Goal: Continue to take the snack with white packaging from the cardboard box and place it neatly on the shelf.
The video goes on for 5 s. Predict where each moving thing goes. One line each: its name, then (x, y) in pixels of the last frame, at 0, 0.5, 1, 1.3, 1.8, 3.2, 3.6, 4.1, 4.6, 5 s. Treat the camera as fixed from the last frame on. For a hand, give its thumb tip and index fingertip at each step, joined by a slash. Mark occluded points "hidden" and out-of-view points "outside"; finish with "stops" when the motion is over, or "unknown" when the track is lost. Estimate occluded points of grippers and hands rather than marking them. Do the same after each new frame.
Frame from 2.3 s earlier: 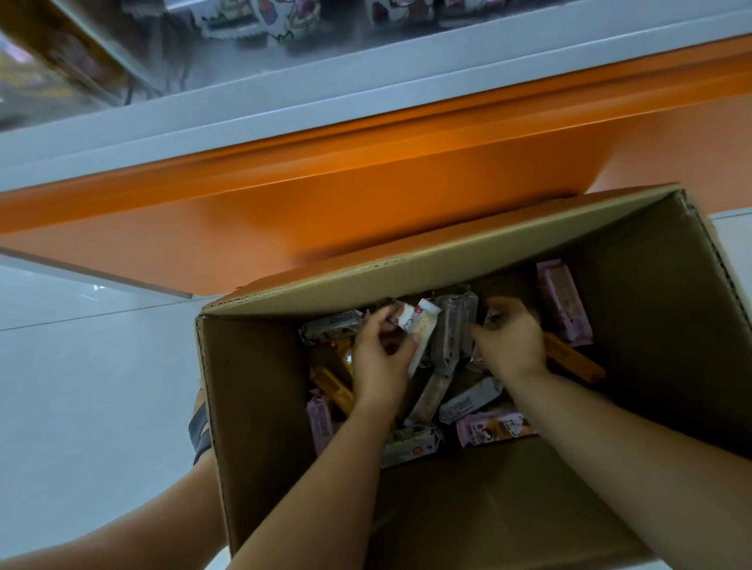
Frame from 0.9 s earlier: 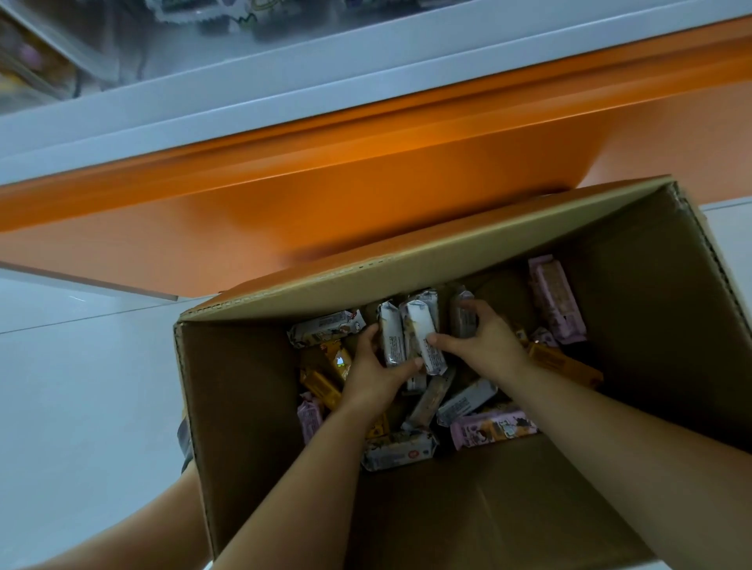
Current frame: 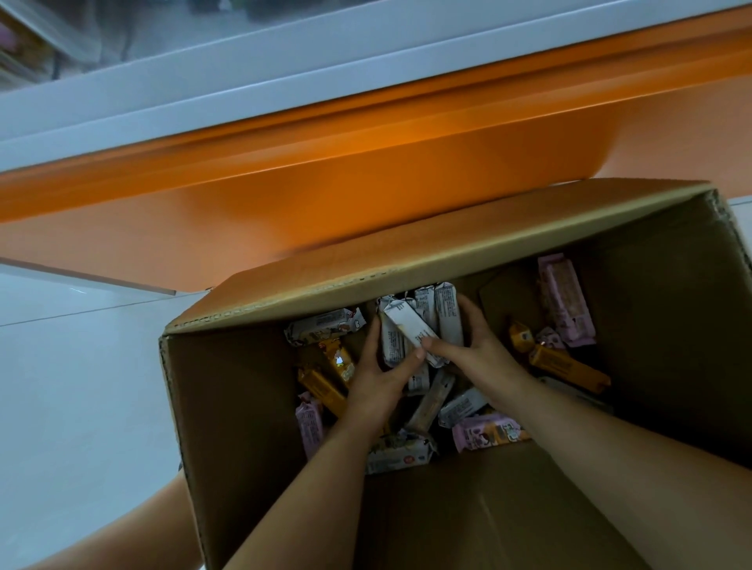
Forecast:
bunch of white snack packets: (418, 329) (413, 337) (480, 483) hidden hidden hidden hidden hidden hidden hidden
left hand: (428, 345)/(378, 307) (430, 352)/(388, 307) outside/(408, 346) unknown
right hand: (417, 340)/(448, 289) (417, 340)/(437, 289) (493, 537)/(571, 281) unknown

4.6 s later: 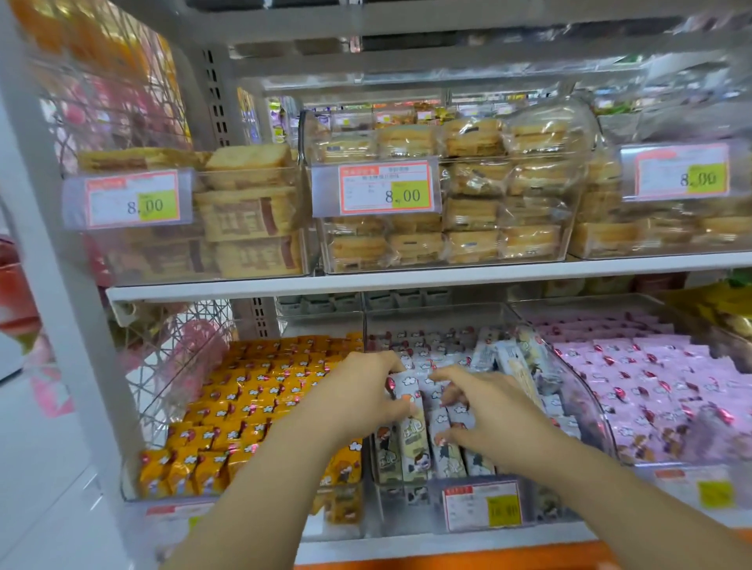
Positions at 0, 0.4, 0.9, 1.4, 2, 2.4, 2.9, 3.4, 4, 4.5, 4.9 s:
white snack packet: (411, 427) (415, 449) (432, 452) (431, 450) hidden hidden hidden hidden hidden hidden hidden
white snack packet: (442, 429) (447, 448) (465, 443) (461, 449) (461, 449) (461, 449) hidden hidden hidden hidden hidden
white snack packet: (517, 374) (517, 374) (517, 374) (524, 368) (452, 368) (404, 355) (407, 456) (404, 460) (404, 460) hidden hidden
white snack packet: (541, 360) (541, 360) (541, 360) (541, 360) (541, 360) (541, 360) (541, 360) (511, 361) (479, 370) (471, 396) (473, 403)
left hand: (420, 399)/(404, 360) (427, 447)/(423, 403) (445, 448)/(431, 422) (447, 455)/(434, 413) (438, 367)/(436, 326) (393, 364)/(376, 344) (380, 391)/(383, 383) (383, 383)/(386, 379) (449, 419)/(443, 404) (442, 445)/(429, 420) (438, 447)/(431, 418)
right hand: (432, 425)/(421, 366) (434, 454)/(424, 401) (453, 437)/(446, 394) (487, 377)/(492, 331) (449, 374)/(435, 346) (419, 370)/(429, 345) (396, 455)/(395, 424) (507, 373)/(516, 325) (464, 372)/(456, 322) (468, 387)/(467, 359) (468, 392)/(464, 366)

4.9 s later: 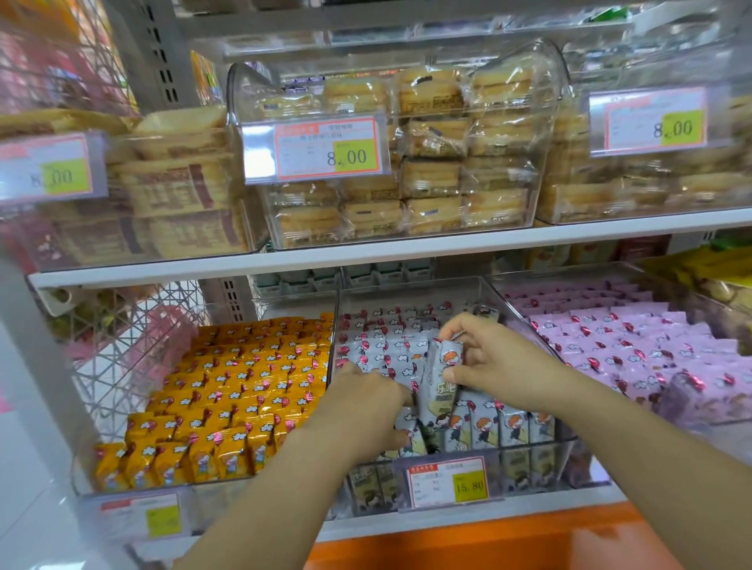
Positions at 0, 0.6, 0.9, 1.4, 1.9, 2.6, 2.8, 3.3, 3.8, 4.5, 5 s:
white snack packet: (441, 381) (434, 429) (462, 425) hidden hidden hidden hidden hidden hidden hidden hidden
white snack packet: (455, 331) (455, 331) (455, 331) (462, 327) (444, 308) (455, 407) (461, 418) (441, 419) (459, 341) (440, 413) (431, 423)
white snack packet: (480, 335) (480, 335) (480, 340) (486, 314) (476, 307) (543, 392) (518, 399) (495, 405) (495, 376) (477, 414) (463, 424)
left hand: (409, 427)/(404, 397) (414, 434)/(415, 392) (437, 390)/(435, 362) (470, 334)/(459, 315) (450, 317)/(463, 292) (444, 400)/(470, 389) (467, 379)/(475, 382) (453, 403)/(465, 374) (430, 359)/(431, 340) (454, 397)/(446, 350) (444, 428)/(439, 388)
right hand: (437, 369)/(432, 343) (435, 426)/(412, 399) (491, 336)/(460, 317) (513, 351)/(468, 334) (472, 322)/(486, 299) (522, 372)/(545, 340) (499, 371)/(528, 350) (478, 383)/(497, 356) (502, 340)/(516, 337) (460, 416)/(447, 370) (454, 414)/(448, 389)

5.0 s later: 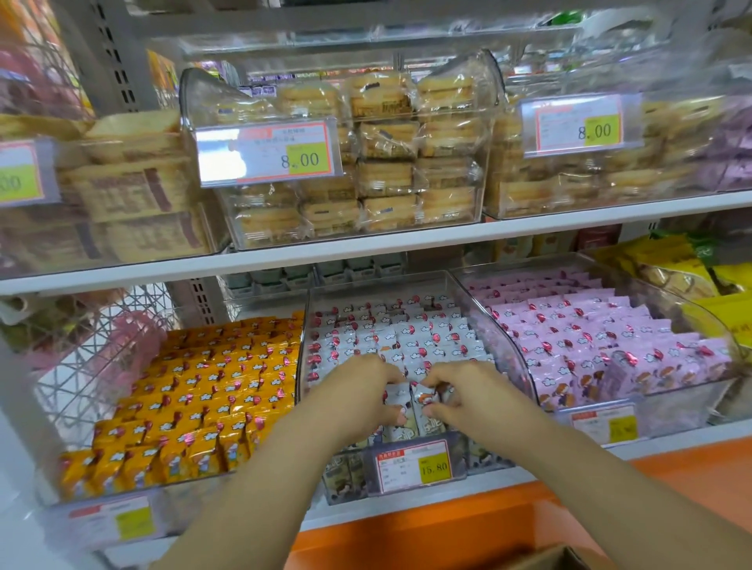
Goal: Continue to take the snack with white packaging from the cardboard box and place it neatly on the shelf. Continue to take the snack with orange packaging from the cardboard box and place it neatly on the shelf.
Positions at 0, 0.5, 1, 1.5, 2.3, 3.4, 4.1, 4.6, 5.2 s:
white snack packet: (398, 411) (402, 414) (432, 419) hidden hidden hidden hidden hidden hidden
white snack packet: (428, 409) (429, 412) (457, 419) hidden hidden hidden hidden hidden hidden
left hand: (409, 414)/(405, 377) (406, 425)/(409, 378) outside/(458, 569) outside outside outside outside outside outside
right hand: (418, 401)/(413, 378) (429, 406)/(418, 383) outside/(501, 547) outside outside outside outside outside outside

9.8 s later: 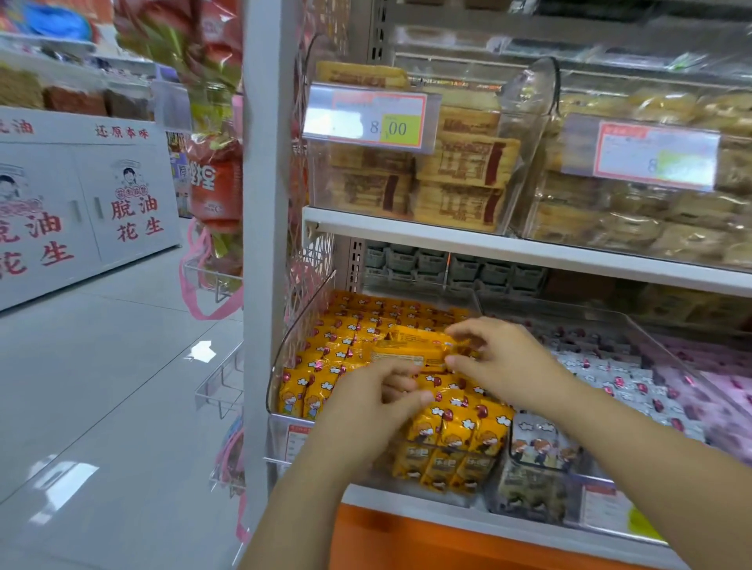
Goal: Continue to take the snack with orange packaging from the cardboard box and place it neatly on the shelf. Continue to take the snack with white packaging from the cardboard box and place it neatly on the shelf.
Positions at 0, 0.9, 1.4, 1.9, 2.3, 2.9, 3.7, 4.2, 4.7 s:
orange snack packet: (425, 340) (423, 340) (404, 344) (419, 342) (394, 383) (394, 408) hidden hidden hidden
orange snack packet: (402, 356) (359, 350) (346, 362) (339, 358) (355, 385) (363, 400) hidden hidden hidden
left hand: (430, 390)/(427, 367) (351, 343)/(331, 304) (341, 351)/(331, 306) (327, 346)/(322, 301) (356, 376)/(364, 330) (366, 391)/(380, 348) (515, 534)/(520, 513) outside outside
right hand: (439, 358)/(436, 329) (436, 353)/(427, 303) (422, 353)/(411, 337) (419, 324)/(413, 310) (386, 372)/(389, 340) (379, 399)/(376, 376) outside outside outside

